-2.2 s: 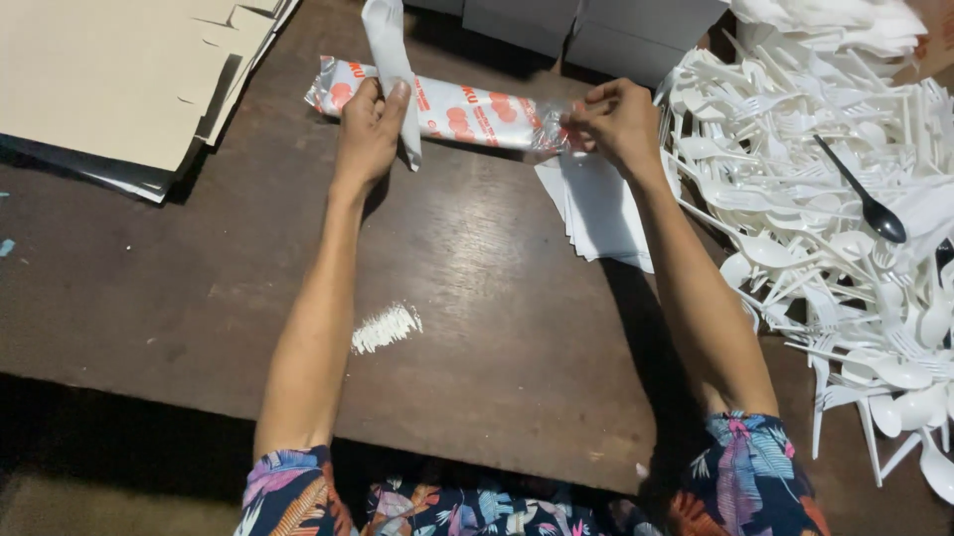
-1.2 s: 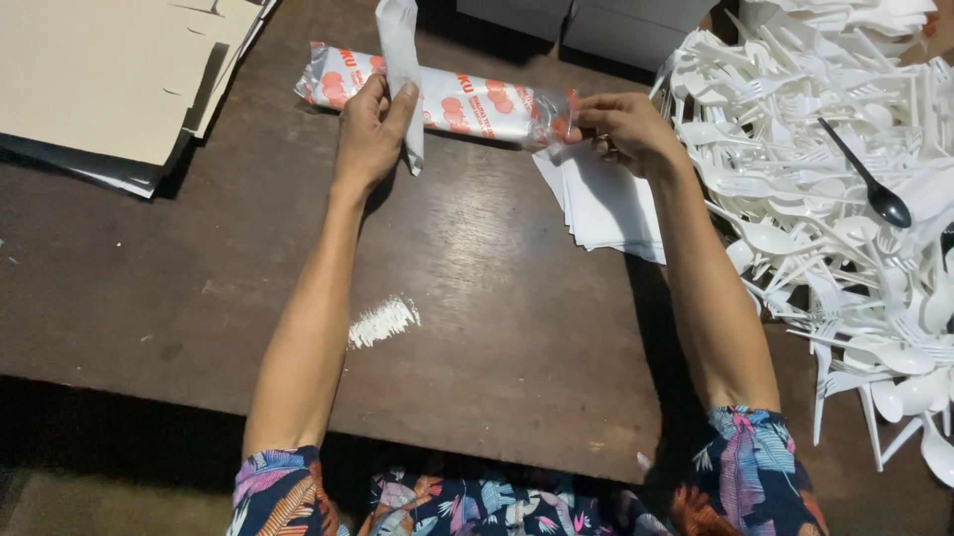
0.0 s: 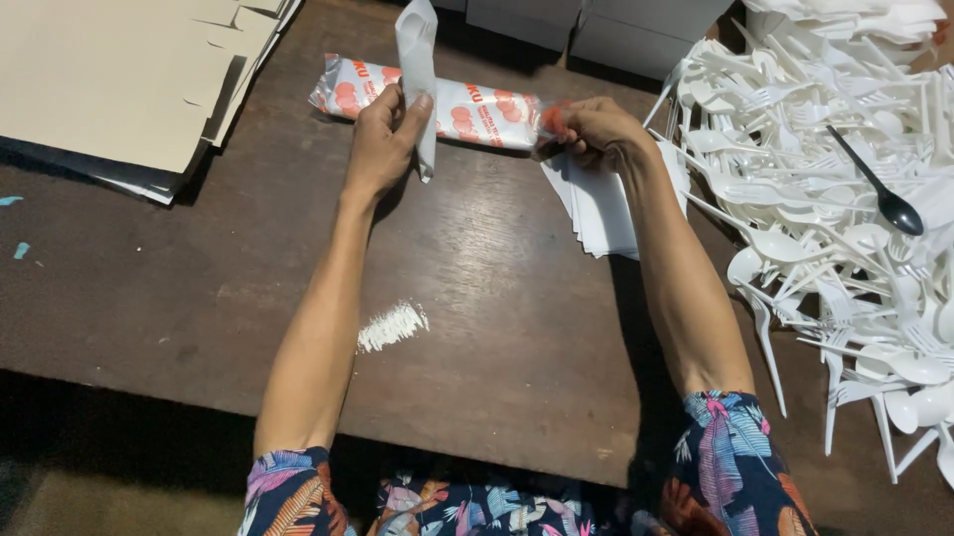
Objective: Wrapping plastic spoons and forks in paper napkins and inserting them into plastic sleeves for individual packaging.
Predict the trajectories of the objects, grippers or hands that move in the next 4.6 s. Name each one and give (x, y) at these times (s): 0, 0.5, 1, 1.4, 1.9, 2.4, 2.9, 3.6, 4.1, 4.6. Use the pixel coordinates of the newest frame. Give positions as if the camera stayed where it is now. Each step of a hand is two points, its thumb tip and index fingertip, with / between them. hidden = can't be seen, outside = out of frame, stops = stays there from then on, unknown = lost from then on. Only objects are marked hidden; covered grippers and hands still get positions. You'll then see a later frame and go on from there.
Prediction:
napkin-wrapped cutlery: (419, 85) (421, 88) (420, 90) (422, 92) (440, 88) (671, 115) (584, 193) (570, 269) (575, 271) (582, 258)
clear plastic sleeve: hidden hidden hidden (573, 131) (615, 157) (687, 154) (659, 192) (600, 282) (585, 291) (585, 291)
left hand: (428, 98)/(419, 119) (429, 102)/(420, 124) (429, 102)/(418, 127) (429, 104)/(423, 123) (448, 107)/(443, 112) (654, 152)/(668, 139) (581, 216)/(583, 218) (571, 281)/(561, 285) (567, 284)/(566, 286) (555, 273)/(557, 262)
right hand: (563, 138)/(554, 133) (570, 137)/(562, 137) (569, 114)/(572, 127) (601, 125)/(596, 133) (661, 167)/(666, 174) (751, 158)/(762, 130) (756, 190)/(757, 177) (646, 289)/(659, 264) (593, 276)/(598, 241) (662, 206)/(665, 183)

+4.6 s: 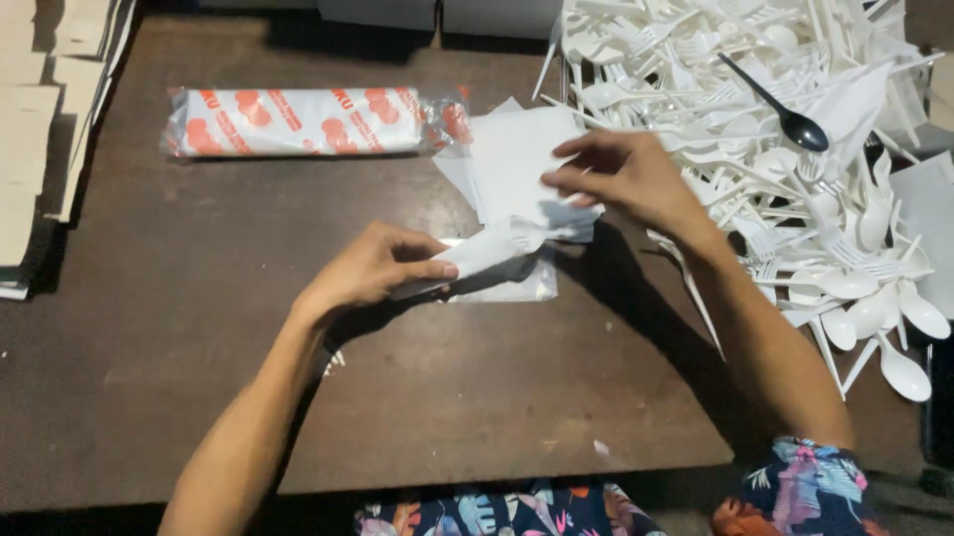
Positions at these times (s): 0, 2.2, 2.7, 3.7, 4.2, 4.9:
napkin-wrapped cutlery: (480, 253) (471, 250) (468, 259) (488, 238) (506, 228) (480, 258)
green-labeled bag of toothpicks: hidden hidden (426, 65) (433, 98) stops
left hand: (453, 276)/(458, 261) (447, 268)/(452, 264) (446, 274)/(453, 265) (464, 261)/(470, 239) (494, 252)/(493, 227) (452, 278)/(455, 271)

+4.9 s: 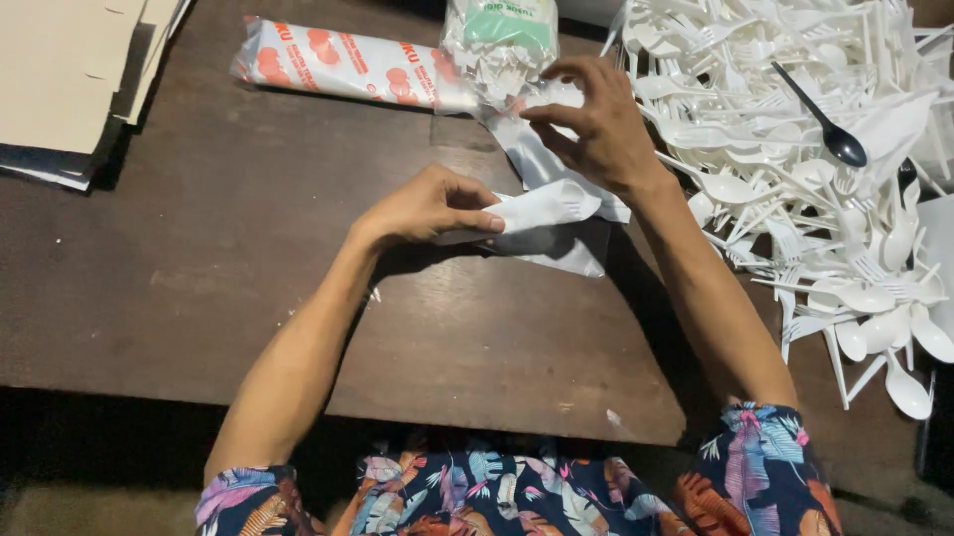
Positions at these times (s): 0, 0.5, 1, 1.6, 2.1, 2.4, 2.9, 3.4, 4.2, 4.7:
napkin-wrapped cutlery: (529, 210) (524, 214) (522, 214) (532, 195) (539, 191) (541, 195) (585, 211) (676, 170) (663, 180) (657, 197)
clear plastic sleeve: (552, 247) (552, 247) (552, 247) (552, 247) (552, 247) (552, 247) (552, 247) (525, 227) (477, 227) (479, 227)
paper-wrapped toothpick: hidden hidden (555, 115) (571, 220) (540, 239) (535, 244) hidden hidden hidden hidden
left hand: (500, 225)/(502, 222) (496, 230)/(500, 223) (500, 230)/(499, 228) (521, 216)/(523, 200) (530, 215)/(530, 198) (530, 213)/(530, 200) (574, 226)/(575, 210) (616, 265)/(606, 248) (558, 228)/(550, 224) (556, 223)/(549, 220)
right hand: (534, 121)/(529, 107) (521, 89)/(525, 91) (586, 92)/(590, 89) (596, 215)/(614, 190) (554, 230)/(592, 203) (561, 245)/(586, 204) (587, 212)/(599, 206) (700, 170)/(697, 177) (685, 177)/(699, 174) (679, 194)/(693, 191)

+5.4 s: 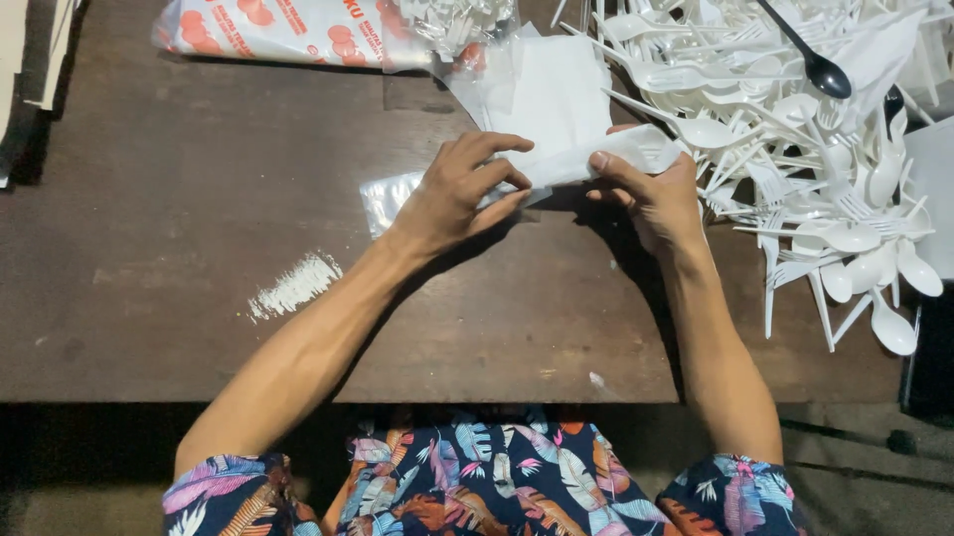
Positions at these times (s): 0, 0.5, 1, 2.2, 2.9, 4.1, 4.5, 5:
napkin-wrapped cutlery: (581, 161) (552, 176) (532, 182) (495, 200) (484, 206) (460, 212) (446, 210) (475, 212)
clear plastic sleeve: (444, 198) (456, 211) (459, 218) (477, 213) (475, 214) (453, 218) (439, 210) (452, 209)
paper-wrapped toothpick: hidden hidden hidden hidden hidden (386, 215) (360, 177) (561, 167)
left hand: (525, 192)/(520, 184) (499, 182)/(496, 139) (503, 197)/(508, 168) (516, 191)/(520, 151) (522, 188)/(524, 149) (406, 194)/(413, 185) (395, 149)/(391, 147) (586, 154)/(581, 132)
right hand: (593, 158)/(609, 139) (578, 166)/(594, 148) (566, 170)/(573, 156) (557, 177)/(564, 164) (546, 191)/(554, 165) (533, 203)/(541, 168) (530, 193)/(545, 171) (572, 170)/(583, 139)

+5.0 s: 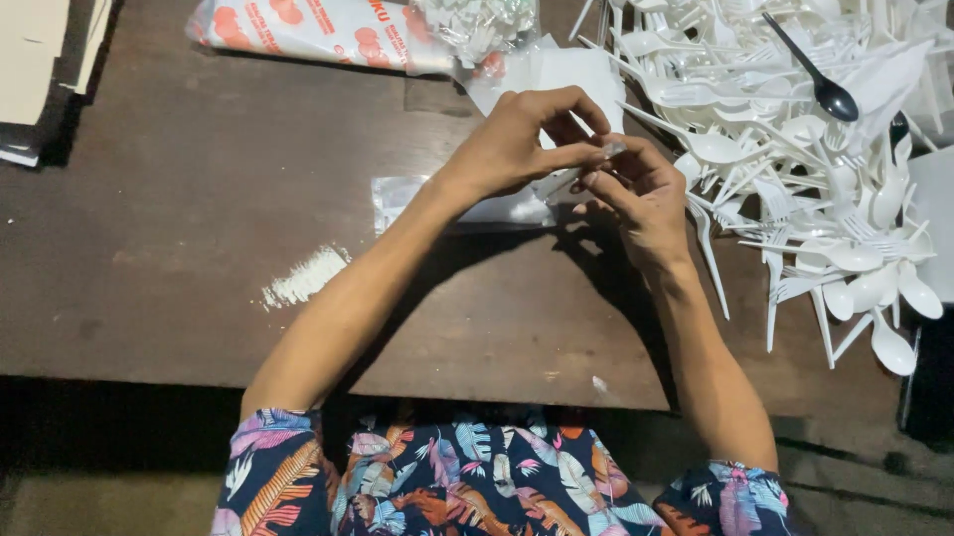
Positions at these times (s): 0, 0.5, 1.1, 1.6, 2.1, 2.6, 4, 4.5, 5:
napkin-wrapped cutlery: (492, 210) (478, 207) (475, 211) (486, 215) (491, 215) (498, 219) stops
clear plastic sleeve: (470, 205) (473, 211) (470, 214) (481, 218) (487, 220) (493, 223) (508, 229) (508, 230) (503, 224)
paper-wrapped toothpick: (577, 171) (577, 176) (557, 173) (555, 177) (552, 179) (549, 184) hidden hidden hidden
left hand: (602, 158)/(599, 137) (516, 176)/(512, 166) (519, 174)/(523, 156) (525, 179)/(533, 161) (530, 175)/(537, 152) (540, 180)/(547, 156) (553, 178)/(558, 160) (552, 175)/(556, 159) (548, 208)/(547, 169)
right hand: (586, 175)/(599, 145) (603, 176)/(610, 161) (591, 174)/(595, 165) (585, 181)/(590, 174) (583, 181)/(592, 173) (563, 186)/(564, 178) (554, 195)/(540, 199) (554, 191)/(547, 196) (570, 186)/(607, 155)

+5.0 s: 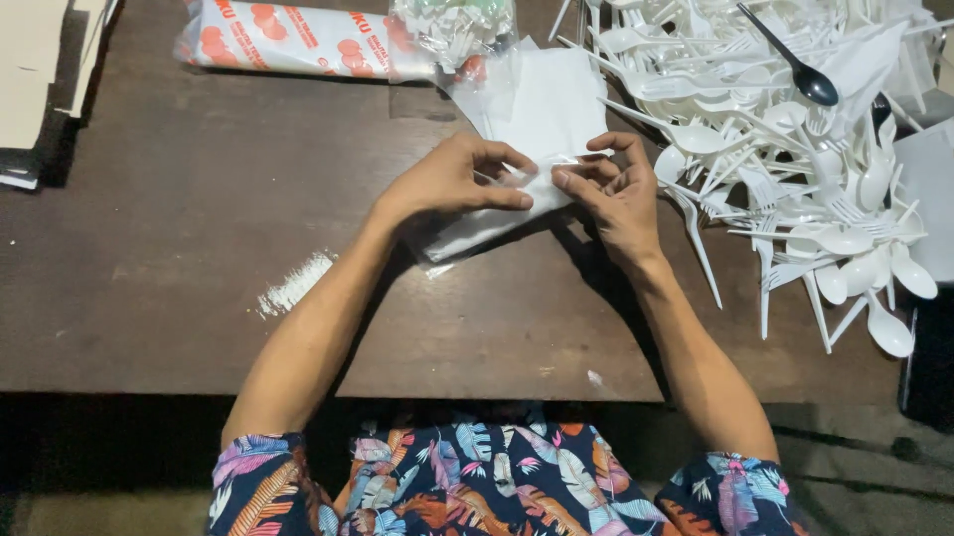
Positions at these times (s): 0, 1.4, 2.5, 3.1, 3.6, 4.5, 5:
napkin-wrapped cutlery: (492, 217) (265, 149) stops
clear plastic sleeve: (489, 220) (259, 150) stops
black plastic spoon: (796, 65) (796, 65) (796, 65) (796, 65) (767, 99) (760, 117) (760, 117)
loose white paper napkin: (866, 60) (866, 60) (866, 60) (866, 60) (861, 79) (852, 110) (873, 89)
left hand: (532, 202)/(530, 165) (256, 117)/(229, 83) (538, 152)/(534, 136) (524, 154)/(531, 138) stops
right hand: (554, 180)/(589, 148) (533, 183)/(540, 164) (709, 93)/(703, 65) (709, 116)/(716, 85) (773, 96)/(787, 84) (809, 57)/(835, 53) (876, 34)/(875, 28)

